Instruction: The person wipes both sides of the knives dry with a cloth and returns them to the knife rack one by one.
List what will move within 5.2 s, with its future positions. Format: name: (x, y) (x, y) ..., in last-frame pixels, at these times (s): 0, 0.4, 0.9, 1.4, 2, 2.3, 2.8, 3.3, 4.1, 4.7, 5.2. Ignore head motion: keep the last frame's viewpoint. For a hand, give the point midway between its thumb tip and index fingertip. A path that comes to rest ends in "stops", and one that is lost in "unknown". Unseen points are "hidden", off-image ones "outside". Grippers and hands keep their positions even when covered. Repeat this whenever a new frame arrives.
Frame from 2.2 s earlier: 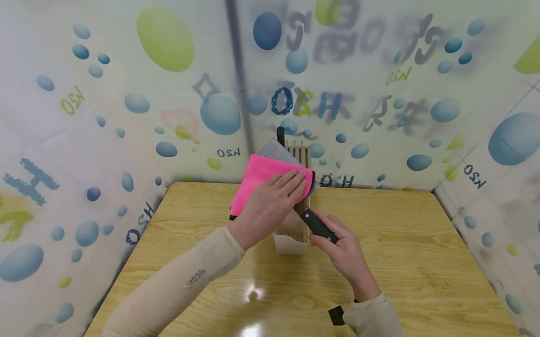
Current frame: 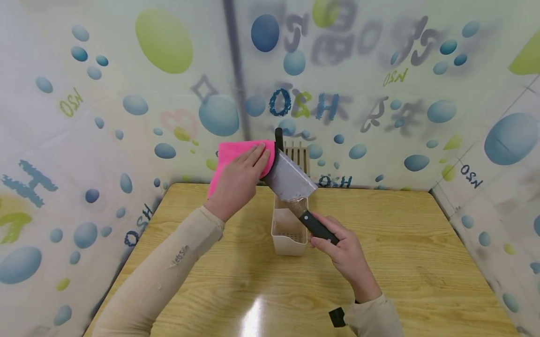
pink cloth with black trim: (241, 164) (243, 163) (248, 168) (259, 178) (270, 187) (274, 191) (279, 197) (282, 199) (269, 192) (278, 196) (274, 189)
cleaver with black handle: (292, 189) (292, 189) (293, 188) (296, 186) (297, 185) (297, 184) (301, 182) (301, 181) (299, 185) (296, 186) (295, 189)
left hand: (258, 162) (258, 163) (267, 172) (281, 183) (293, 198) (297, 205) (302, 213) (306, 218) (291, 204) (302, 214) (297, 206)

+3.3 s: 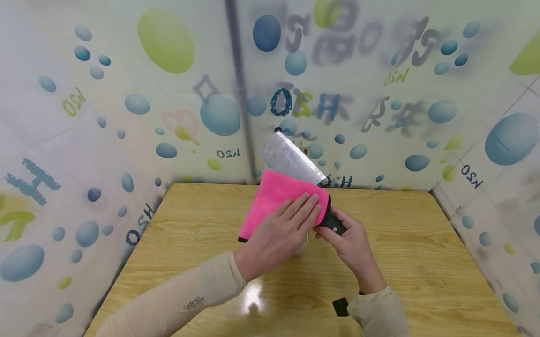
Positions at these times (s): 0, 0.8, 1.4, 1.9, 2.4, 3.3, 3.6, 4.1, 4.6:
pink cloth with black trim: (283, 198) (270, 191) (279, 195) (275, 189) (262, 178) (245, 170) (249, 165) (253, 164) (265, 170)
cleaver with black handle: (302, 181) (300, 184) (297, 186) (296, 189) (297, 191) (300, 193) (302, 192) (303, 192) (306, 190)
left hand: (307, 217) (292, 203) (303, 213) (298, 205) (283, 190) (258, 171) (256, 167) (261, 165) (276, 173)
right hand: (314, 218) (314, 220) (313, 222) (312, 223) (314, 227) (321, 229) (322, 230) (319, 229) (317, 225)

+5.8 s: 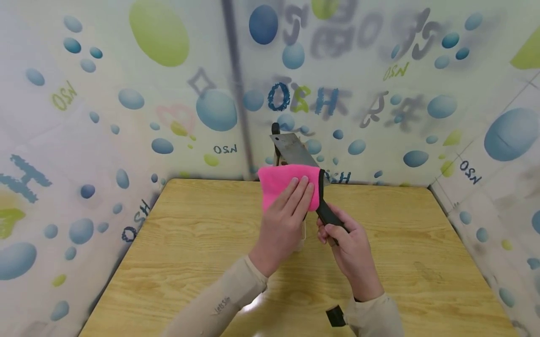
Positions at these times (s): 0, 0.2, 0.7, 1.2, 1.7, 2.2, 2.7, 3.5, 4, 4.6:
pink cloth with black trim: (289, 187) (294, 191) (297, 193) (284, 180) (284, 167) (292, 170) (303, 184) (306, 192) (299, 183) (290, 175)
cleaver with black handle: (310, 183) (311, 181) (312, 181) (306, 185) (304, 187) (308, 184) (318, 183) (321, 183) (317, 182) (315, 182)
left hand: (303, 196) (307, 201) (310, 204) (300, 186) (297, 173) (305, 178) (314, 193) (320, 209) (309, 195) (297, 183)
right hand: (319, 213) (319, 212) (318, 212) (314, 219) (312, 225) (313, 225) (319, 220) (324, 221) (319, 223) (317, 226)

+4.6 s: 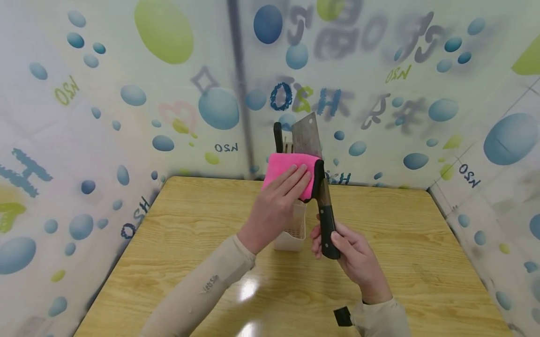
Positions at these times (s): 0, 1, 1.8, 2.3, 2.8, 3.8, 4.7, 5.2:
pink cloth with black trim: (292, 175) (276, 161) (271, 148) (278, 157) (289, 168) (296, 184) (301, 194) (297, 186)
cleaver with black handle: (316, 182) (310, 188) (305, 189) (307, 189) (313, 186) (322, 180) (328, 178) (324, 181)
left hand: (298, 183) (286, 166) (279, 149) (287, 161) (302, 173) (311, 189) (319, 207) (314, 196)
right hand: (318, 226) (316, 232) (314, 237) (314, 234) (317, 227) (322, 217) (324, 214) (321, 220)

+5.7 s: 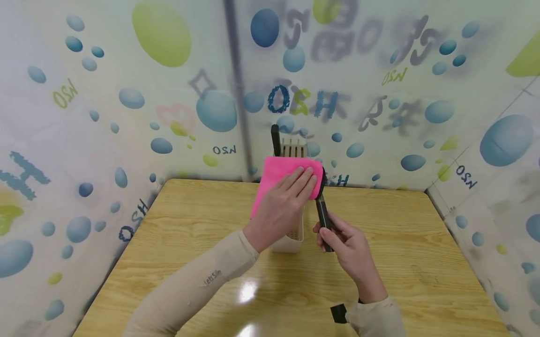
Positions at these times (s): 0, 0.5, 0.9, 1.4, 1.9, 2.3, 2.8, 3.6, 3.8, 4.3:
pink cloth with black trim: (287, 181) (286, 183) (289, 194) (289, 197) (285, 191) (281, 188) (269, 178) (267, 175) (272, 180) (283, 190)
cleaver with black handle: (318, 187) (318, 187) (322, 184) (316, 184) (310, 186) (302, 189) (300, 193) (300, 194) (300, 192) (304, 190)
left hand: (306, 186) (305, 191) (311, 207) (311, 213) (307, 205) (300, 197) (286, 181) (286, 181) (294, 191) (304, 205)

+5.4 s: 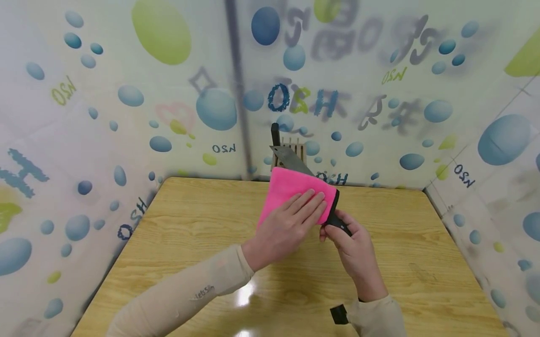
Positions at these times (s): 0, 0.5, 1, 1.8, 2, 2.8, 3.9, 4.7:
pink cloth with black trim: (297, 196) (288, 185) (278, 172) (272, 170) (276, 174) (290, 189) (290, 190) (273, 179)
cleaver with black handle: (312, 188) (312, 194) (304, 193) (299, 197) (300, 197) (305, 194) (308, 191) (308, 190)
left hand: (314, 214) (303, 197) (293, 182) (285, 176) (290, 182) (306, 202) (303, 202) (281, 185)
right hand: (322, 217) (325, 219) (330, 222) (322, 230) (320, 228) (318, 224) (322, 222) (326, 223)

